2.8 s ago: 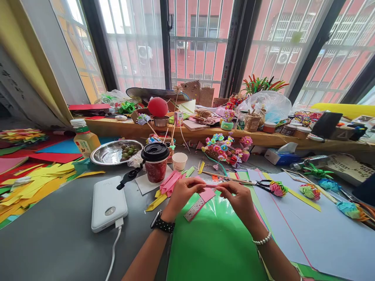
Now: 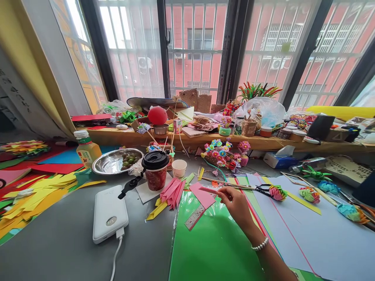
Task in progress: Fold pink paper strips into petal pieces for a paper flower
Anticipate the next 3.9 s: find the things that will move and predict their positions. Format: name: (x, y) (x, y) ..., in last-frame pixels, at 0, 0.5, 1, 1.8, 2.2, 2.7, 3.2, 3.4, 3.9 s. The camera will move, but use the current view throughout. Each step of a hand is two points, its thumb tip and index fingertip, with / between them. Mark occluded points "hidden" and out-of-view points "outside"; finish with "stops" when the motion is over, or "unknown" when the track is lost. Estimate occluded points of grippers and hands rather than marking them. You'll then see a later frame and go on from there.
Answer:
pink paper strip: (211, 191) (211, 191) (212, 190) (209, 195) (207, 196) (207, 194) (201, 193) (201, 193) (181, 191)
right hand: (218, 192)/(217, 195) (218, 192)/(217, 195) (219, 191)/(217, 194) (213, 196)/(212, 196) (214, 197)/(212, 197) (215, 196)/(213, 198) (211, 198)/(208, 201) (209, 199)/(207, 204) (207, 210)/(205, 197)

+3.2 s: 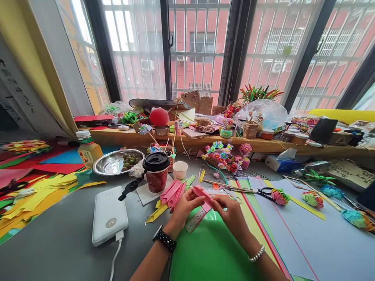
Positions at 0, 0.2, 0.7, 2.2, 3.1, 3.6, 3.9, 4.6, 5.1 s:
pink paper strip: (203, 195) (202, 195) (182, 193) (175, 198) stops
pink paper strip: (206, 205) (206, 205) (203, 198) (205, 189) (212, 199) (219, 210) (219, 210) (219, 211) (212, 200)
left hand: (205, 198)/(204, 191) (206, 197)/(207, 196) (184, 187)/(179, 179) (204, 188)/(206, 190) (214, 196)/(216, 197) (220, 205)/(223, 210) (220, 204)/(223, 211) (219, 204)/(223, 209) (212, 195)/(215, 199)
right hand: (213, 201)/(209, 204) (210, 202)/(208, 207) (208, 213)/(206, 200) (221, 201)/(210, 190) (221, 193)/(216, 190) (219, 194)/(215, 197) (219, 194)/(216, 199) (219, 194)/(217, 199) (216, 201)/(216, 213)

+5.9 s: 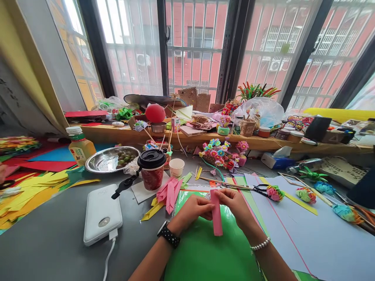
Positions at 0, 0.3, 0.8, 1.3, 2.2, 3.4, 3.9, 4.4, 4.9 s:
pink paper strip: (216, 212) (216, 213) (209, 198) (209, 198) (215, 218) (214, 202) (209, 194) (211, 204) (208, 208)
left hand: (216, 207)/(218, 211) (216, 207)/(218, 210) (208, 193)/(210, 195) (209, 194)/(210, 195) (213, 199)/(212, 201) (210, 194)/(209, 198) (208, 192)/(207, 195) (207, 195)/(206, 188) (206, 204)/(208, 206)
right hand: (216, 192)/(213, 195) (216, 192)/(213, 195) (212, 198)/(210, 203) (210, 201)/(211, 208) (213, 196)/(213, 201) (212, 198)/(211, 201) (212, 199)/(211, 204) (213, 204)/(213, 210) (211, 206)/(207, 210)

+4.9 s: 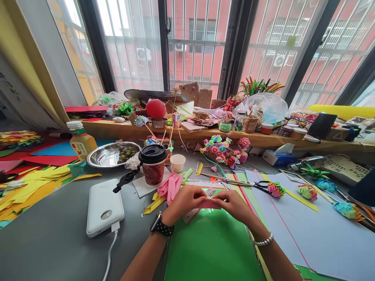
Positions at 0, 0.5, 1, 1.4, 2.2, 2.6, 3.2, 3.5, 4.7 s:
pink paper strip: (209, 203) (207, 198) (208, 193) (211, 189) (211, 193) (210, 196) (210, 194) (209, 189) (211, 192)
left hand: (206, 199)/(209, 201) (203, 193)/(203, 196) (202, 189)/(202, 192) (196, 183)/(198, 183) (204, 191)/(205, 194) (208, 195)/(209, 198) (207, 193)/(210, 191) (203, 189)/(205, 190) (203, 190)/(205, 192)
right hand: (212, 200)/(208, 204) (213, 195)/(211, 193) (218, 189)/(216, 193) (221, 187)/(219, 190) (221, 189)/(218, 191) (214, 194)/(211, 195) (215, 193)/(212, 195) (226, 184)/(224, 186) (226, 183)/(222, 182)

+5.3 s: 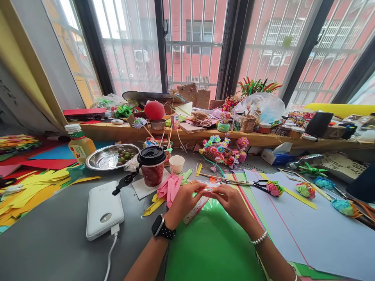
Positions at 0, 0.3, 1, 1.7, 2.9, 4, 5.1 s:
pink paper strip: (210, 194) (209, 190) (210, 193) (208, 195) (209, 193) (211, 194) (216, 190)
left hand: (204, 191)/(208, 189) (200, 191)/(204, 191) (199, 187)/(203, 185) (206, 195)/(209, 196) (202, 192)/(206, 193) (203, 192)/(206, 193) (209, 191)/(211, 194)
right hand: (213, 194)/(210, 195) (224, 186)/(222, 188) (214, 192)/(211, 194) (212, 195)/(210, 195) (215, 192)/(213, 195) (217, 193)/(215, 195) (219, 192)/(214, 185)

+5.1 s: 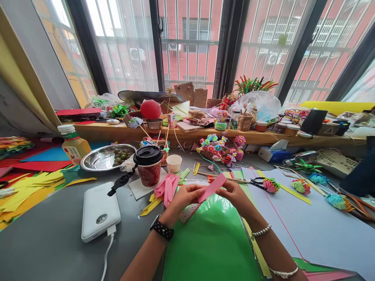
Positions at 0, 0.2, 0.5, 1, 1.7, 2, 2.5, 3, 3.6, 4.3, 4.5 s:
pink paper strip: (212, 188) (212, 189) (211, 191) (212, 189) (212, 199) (211, 200) (209, 198) (211, 195) (212, 197) (206, 199) (206, 199)
left hand: (206, 190)/(208, 192) (211, 195)/(212, 191) (215, 201)/(214, 194) (215, 198)/(215, 195) (214, 197)/(211, 201) (213, 193)/(214, 198) (210, 190)/(214, 192) (210, 191)/(211, 191) (211, 192)/(211, 188) (206, 185)/(210, 187) (205, 186)/(208, 189)

